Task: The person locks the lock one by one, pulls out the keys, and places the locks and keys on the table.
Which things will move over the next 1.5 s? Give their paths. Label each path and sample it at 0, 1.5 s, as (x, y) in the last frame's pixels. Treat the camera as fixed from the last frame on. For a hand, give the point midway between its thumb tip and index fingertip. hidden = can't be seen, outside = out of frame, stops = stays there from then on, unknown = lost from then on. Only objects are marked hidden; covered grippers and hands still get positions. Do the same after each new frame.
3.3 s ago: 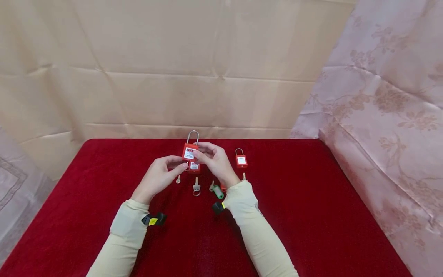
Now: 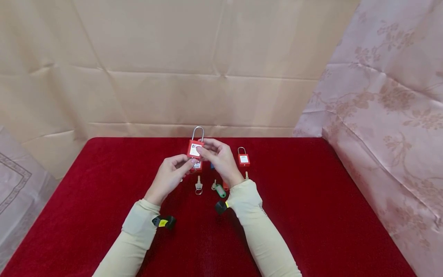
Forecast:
red padlock with long shackle: (195, 148) (212, 137)
right hand: (199, 145) (216, 135)

